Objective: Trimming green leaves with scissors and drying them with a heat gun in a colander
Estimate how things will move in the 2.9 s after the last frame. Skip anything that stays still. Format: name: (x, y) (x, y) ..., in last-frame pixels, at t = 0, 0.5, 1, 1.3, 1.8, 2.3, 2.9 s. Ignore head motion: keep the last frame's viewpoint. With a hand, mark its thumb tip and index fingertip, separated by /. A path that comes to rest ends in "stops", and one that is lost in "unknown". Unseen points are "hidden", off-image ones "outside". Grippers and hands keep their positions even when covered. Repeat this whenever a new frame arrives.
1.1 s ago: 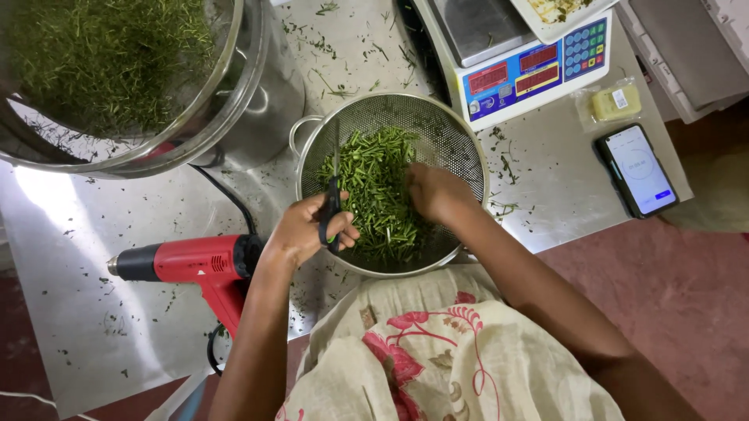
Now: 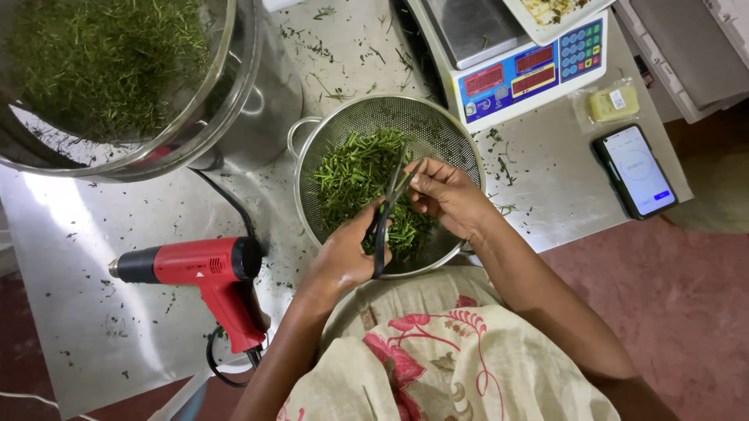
right hand: (409, 179)/(408, 175) (406, 179)/(409, 175) (410, 179)/(423, 157) (408, 176)/(420, 160) stops

